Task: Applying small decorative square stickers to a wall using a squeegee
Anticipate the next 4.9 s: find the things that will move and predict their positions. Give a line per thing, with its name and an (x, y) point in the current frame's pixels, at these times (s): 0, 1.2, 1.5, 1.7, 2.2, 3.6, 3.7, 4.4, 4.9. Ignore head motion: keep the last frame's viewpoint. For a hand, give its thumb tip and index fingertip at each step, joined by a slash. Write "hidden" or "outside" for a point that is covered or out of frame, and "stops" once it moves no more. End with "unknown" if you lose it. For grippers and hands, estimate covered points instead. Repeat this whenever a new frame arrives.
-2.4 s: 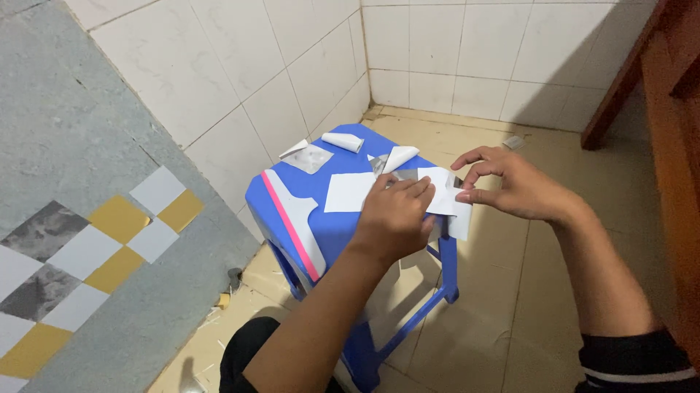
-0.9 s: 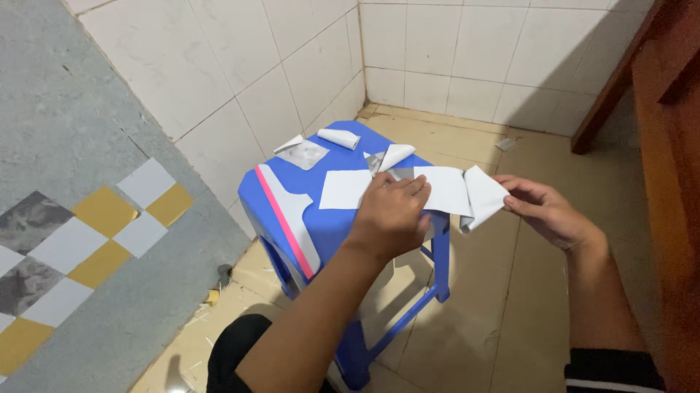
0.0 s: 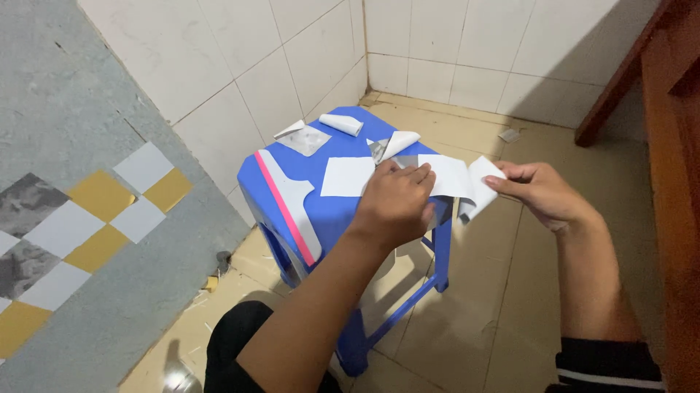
white square sticker: (482, 183) (510, 188) (514, 188) (499, 189) (483, 187) (529, 194) (530, 195) (537, 200) (544, 212)
left hand: (424, 205)/(428, 172) (424, 204)/(426, 174) (427, 207)/(427, 174) (428, 208)/(428, 175) (431, 203)/(432, 175) (435, 208)/(459, 185) (433, 208)/(459, 185) (439, 218)/(466, 187) (502, 186)/(508, 179)
right hand: (493, 185)/(487, 178) (529, 196)/(514, 182) (541, 181)/(505, 196) (572, 162)/(504, 185) (473, 207)/(478, 200) (532, 212)/(528, 201) (536, 215)/(529, 201) (537, 195)/(547, 176) (527, 201)/(539, 202)

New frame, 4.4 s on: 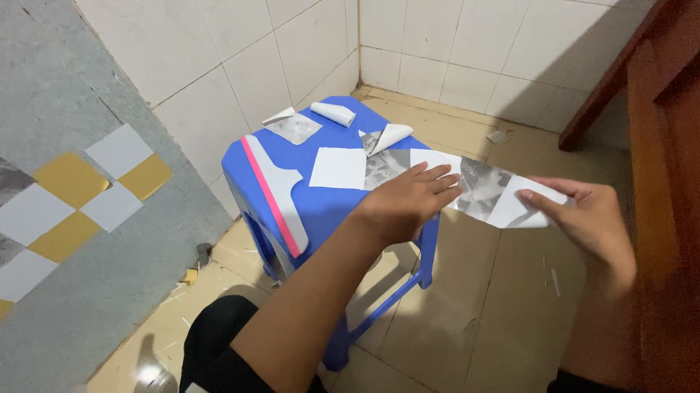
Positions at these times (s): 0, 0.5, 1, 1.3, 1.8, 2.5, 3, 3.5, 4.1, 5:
white square sticker: (525, 203) (533, 215) (527, 208) (531, 214) (516, 227) (507, 238) (508, 240) (522, 227) (517, 217) (508, 230)
left hand: (429, 218)/(457, 188) (492, 189)/(498, 181) (494, 184)/(494, 183) (496, 183)/(493, 180) (485, 187)/(476, 190) (488, 188)/(481, 187) (484, 195)/(480, 182) (480, 199)/(484, 179) (481, 200)/(491, 178) (475, 198)/(505, 146)
right hand: (526, 199)/(536, 180) (516, 203)/(528, 205) (508, 204)/(535, 185) (512, 199)/(521, 192) (503, 196)/(501, 202) (495, 212)/(492, 218) (490, 224)/(491, 225) (496, 217)/(524, 211) (484, 224)/(533, 180) (488, 228)/(505, 211)

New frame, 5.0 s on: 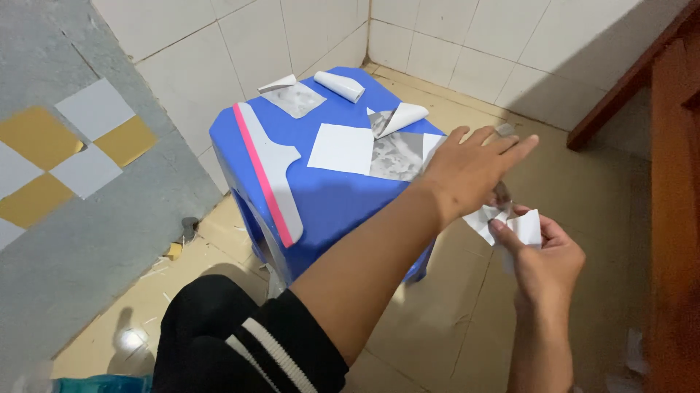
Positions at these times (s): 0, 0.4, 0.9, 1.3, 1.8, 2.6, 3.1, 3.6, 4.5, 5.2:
white square sticker: (522, 231) (571, 200) (575, 185) (560, 188) (551, 186) (529, 202) (545, 258) (543, 265) (434, 255) (390, 268)
left hand: (489, 194)/(530, 139) (492, 208)/(482, 130) (474, 190)/(483, 128) (475, 196)/(486, 165) (470, 191)/(461, 188) (455, 214)/(480, 171) (435, 219)/(476, 155) (455, 218)/(479, 143) (392, 248)/(387, 250) (367, 266)/(350, 266)
right hand: (500, 228)/(520, 211) (546, 197)/(560, 194) (550, 183)/(562, 177) (535, 193)/(542, 186) (513, 198)/(536, 186) (505, 206)/(516, 200) (527, 254)/(546, 254) (545, 264)/(540, 241) (545, 245)/(535, 216) (401, 241)/(402, 234)

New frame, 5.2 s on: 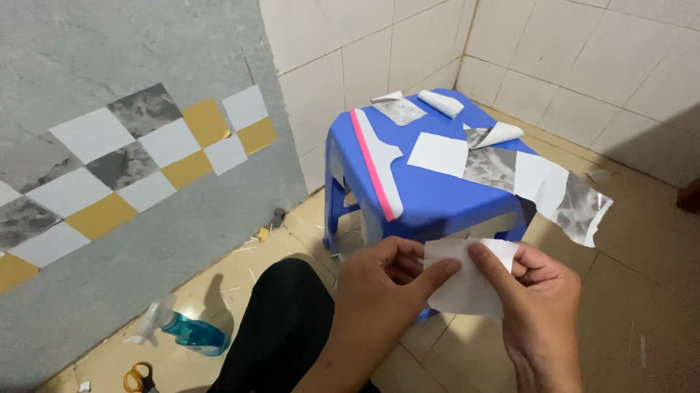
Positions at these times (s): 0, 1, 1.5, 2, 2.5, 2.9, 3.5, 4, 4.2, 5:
white square sticker: (468, 277) (347, 208) (24, 149) outside outside outside outside outside outside outside
left hand: (451, 268)/(432, 267) (330, 230)/(306, 197) outside outside outside outside outside outside outside outside
right hand: (479, 256)/(479, 250) (376, 208)/(382, 212) (74, 177)/(58, 120) outside outside outside outside outside outside outside

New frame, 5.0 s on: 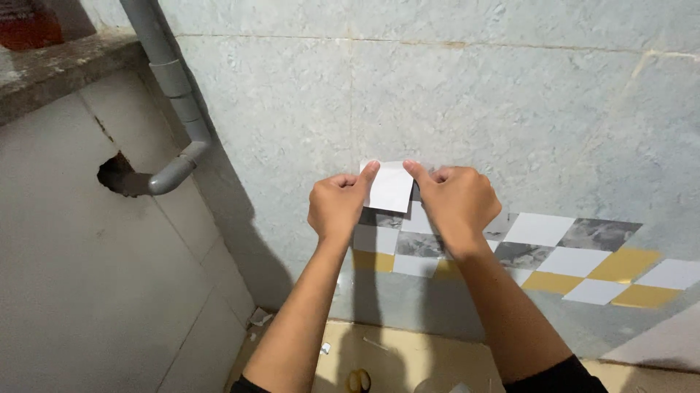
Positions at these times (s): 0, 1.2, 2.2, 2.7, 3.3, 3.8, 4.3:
white square sticker: (388, 186) (365, 176) (354, 183) (388, 167) (381, 176) (384, 184) (386, 186)
white squeegee with pink blade: outside outside outside outside (640, 263) (418, 165) (418, 171)
left hand: (375, 168)/(365, 188) (345, 158)/(348, 184) (348, 197)/(355, 201) (382, 182)/(381, 197) (373, 194)/(378, 206) (377, 204)/(385, 216) (377, 207)/(385, 218)
right hand: (411, 168)/(424, 195) outside outside unknown

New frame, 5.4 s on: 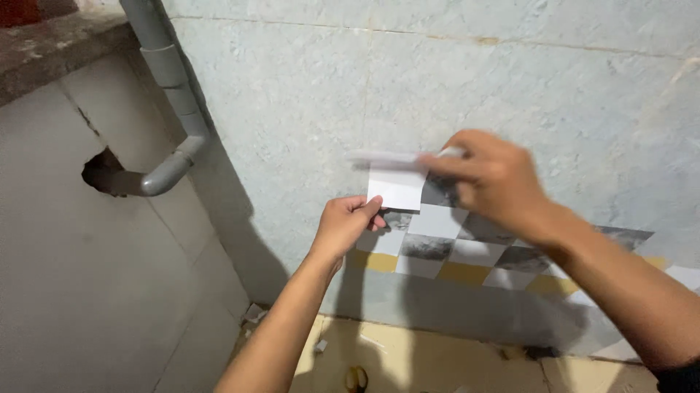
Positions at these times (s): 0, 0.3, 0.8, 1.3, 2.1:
white square sticker: (396, 186) (395, 182) (392, 185) (393, 169) (393, 169)
white squeegee with pink blade: (432, 162) (454, 160) (420, 175) (417, 179) (402, 183)
left hand: (377, 202)/(383, 213) (378, 199)/(382, 213) (385, 205)/(381, 213) (370, 233)/(357, 224) (315, 371)/(299, 370)
right hand: (453, 161)/(426, 160) (478, 161)/(447, 154) (420, 173)/(410, 179) (415, 175)/(401, 180) (410, 186)/(385, 180)

